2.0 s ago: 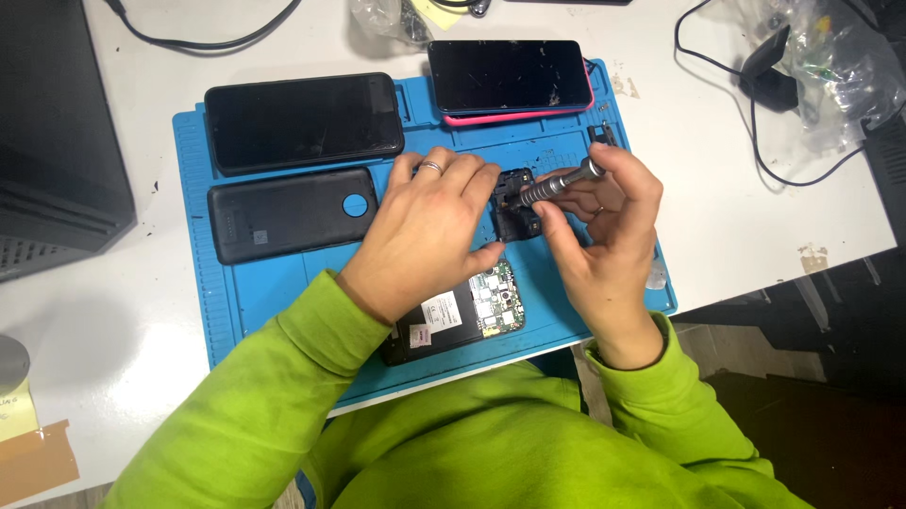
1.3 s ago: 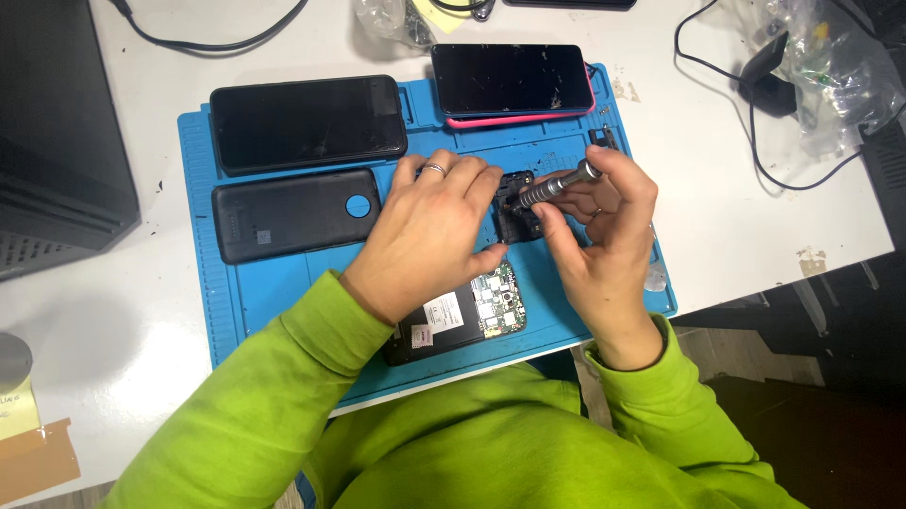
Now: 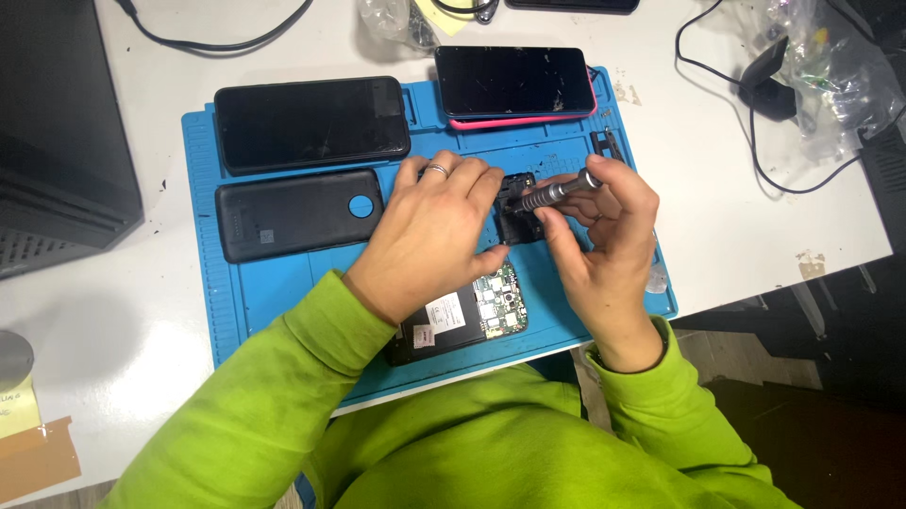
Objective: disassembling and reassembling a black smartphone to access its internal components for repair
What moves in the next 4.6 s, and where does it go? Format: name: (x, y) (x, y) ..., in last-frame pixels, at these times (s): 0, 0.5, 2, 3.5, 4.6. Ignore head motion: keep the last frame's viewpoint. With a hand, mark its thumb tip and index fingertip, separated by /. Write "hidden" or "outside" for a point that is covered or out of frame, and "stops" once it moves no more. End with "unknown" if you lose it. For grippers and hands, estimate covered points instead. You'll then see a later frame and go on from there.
silver precision screwdriver: (553, 192) (571, 189) (672, 192) (683, 194) (663, 218)
small black plastic motherboard cover: (518, 209) (520, 210) (554, 243) stops
left hand: (505, 251)/(495, 176) (504, 252)/(497, 177) (541, 288)/(534, 211) (420, 364)/(396, 291) (436, 244)/(444, 192)
right hand: (543, 211)/(594, 166) (559, 205)/(624, 163) (649, 199)/(762, 179) (653, 193)/(781, 190) (649, 233)/(729, 182)

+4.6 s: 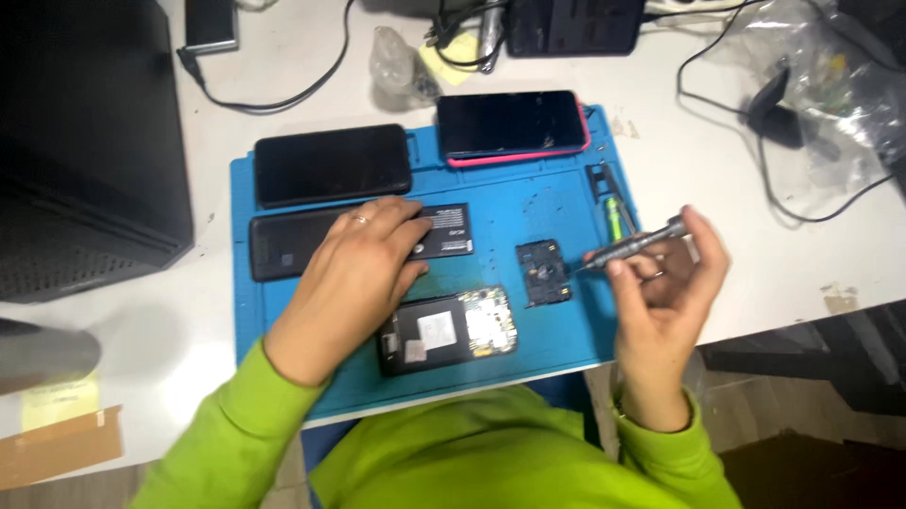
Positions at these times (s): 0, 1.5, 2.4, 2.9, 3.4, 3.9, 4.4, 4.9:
silver precision screwdriver: (627, 247) (631, 254) (533, 354) (535, 349) (533, 312) (529, 249) (456, 252) (369, 251)
black phone battery: (436, 232) (427, 327) (428, 328) (417, 331) (414, 334) (400, 326) stops
opened smartphone with exposed circuit board: (447, 329) (445, 325) (444, 327) (442, 329) (436, 330) (429, 327) stops
left hand: (421, 268)/(428, 222) (408, 368)/(423, 293) (418, 369)/(428, 295) (419, 378)/(396, 287) (394, 373)/(384, 339) (421, 427)/(424, 410) (417, 419)/(420, 408) (399, 407)/(408, 401)
right hand: (616, 261)/(685, 213) (612, 262)/(691, 225) (531, 376)/(522, 301) (540, 371)/(528, 300) (540, 339)/(548, 246) (519, 269)/(569, 200) (450, 274)/(484, 195) (358, 270)/(381, 209)

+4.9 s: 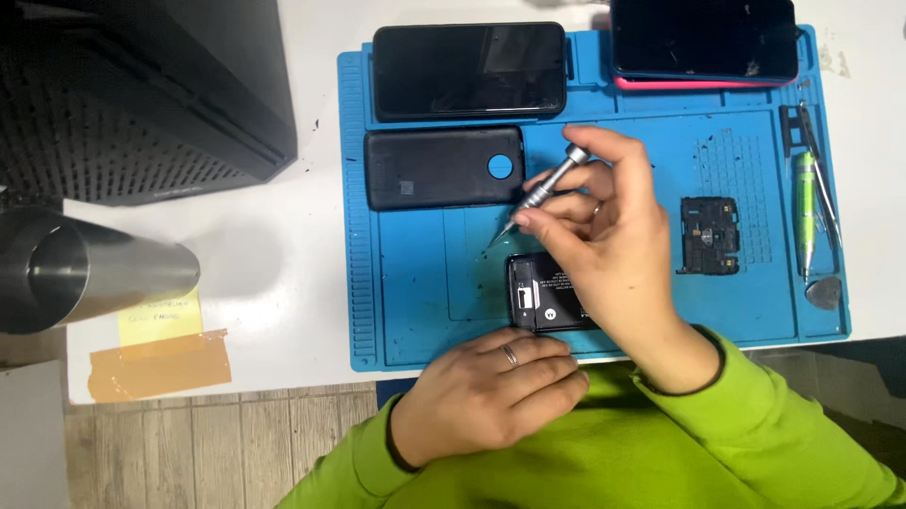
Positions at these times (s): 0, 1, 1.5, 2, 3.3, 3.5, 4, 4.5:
silver precision screwdriver: (539, 194) (566, 225) (574, 272) (552, 317) (543, 333) (530, 329) (526, 335) (530, 339)
left hand: (573, 383)/(580, 376) (572, 379)/(572, 379) (572, 455)/(542, 410) (569, 454)/(533, 411) (552, 467)/(522, 421) (494, 345)/(481, 331) (507, 337)/(502, 278) (506, 339)/(502, 279)
right hand: (520, 216)/(567, 142) (559, 246)/(594, 176) (566, 300)/(606, 233) (550, 333)/(575, 302) (532, 354)/(554, 333) (540, 348)/(537, 331) (541, 347)/(534, 323) (520, 360)/(546, 342)

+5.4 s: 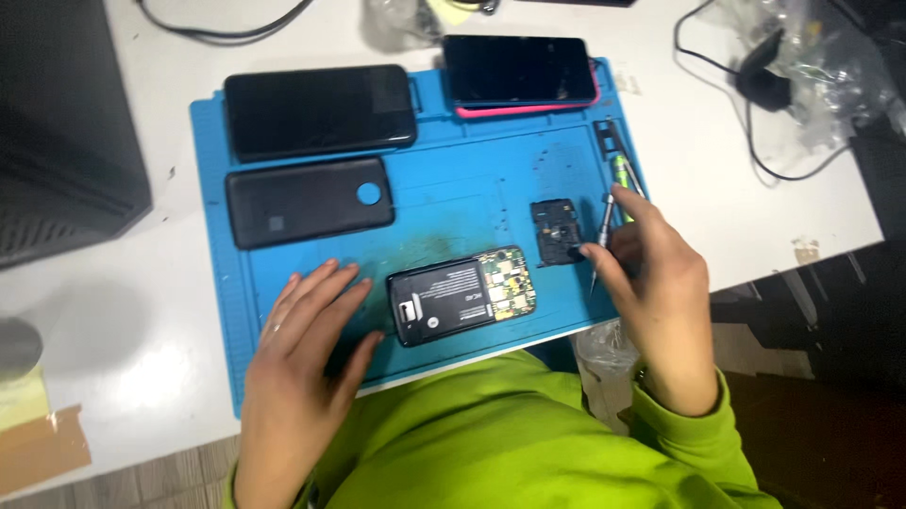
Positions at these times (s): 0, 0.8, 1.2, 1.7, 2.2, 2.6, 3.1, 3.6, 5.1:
green precision screwdriver: (621, 177) (621, 177) (548, 240) (426, 307) (406, 322) (390, 351) (385, 352) (385, 347) (431, 313)
left hand: (375, 335)/(369, 287) (378, 346)/(374, 301) (394, 358)/(374, 298) (394, 360)/(375, 306) (392, 360)/(373, 308) (389, 359)/(372, 306) (390, 359)/(373, 306) (391, 361)/(372, 308) (345, 333)/(348, 307)
right hand: (586, 249)/(615, 191) (627, 201)/(649, 152) (542, 256)/(589, 172) (432, 326)/(444, 268) (413, 339)/(410, 285) (403, 365)/(385, 344) (406, 356)/(385, 341) (400, 359)/(381, 331) (423, 337)/(458, 284)

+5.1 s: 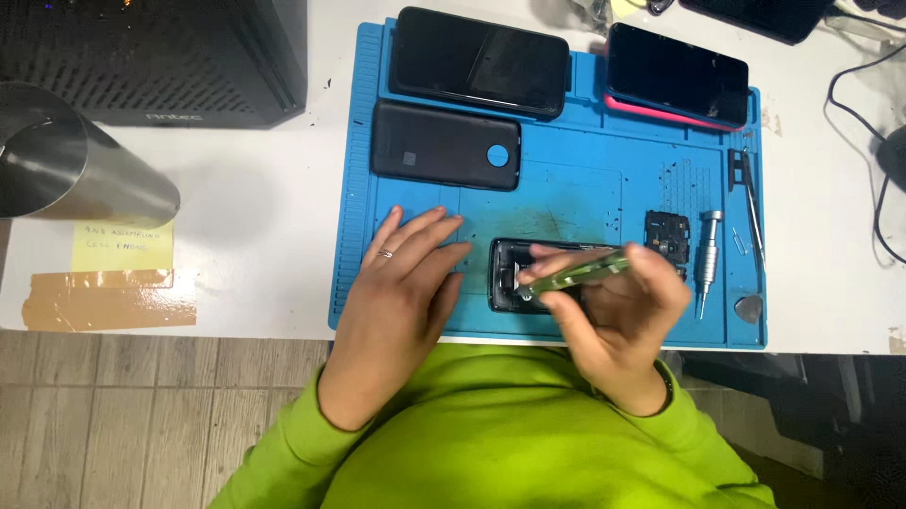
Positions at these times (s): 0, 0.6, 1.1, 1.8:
green precision screwdriver: (575, 274) (563, 212) (521, 196) (598, 299)
right hand: (543, 298)/(627, 251) (526, 245)/(601, 173) (492, 227)/(549, 159) (562, 314)/(626, 284)

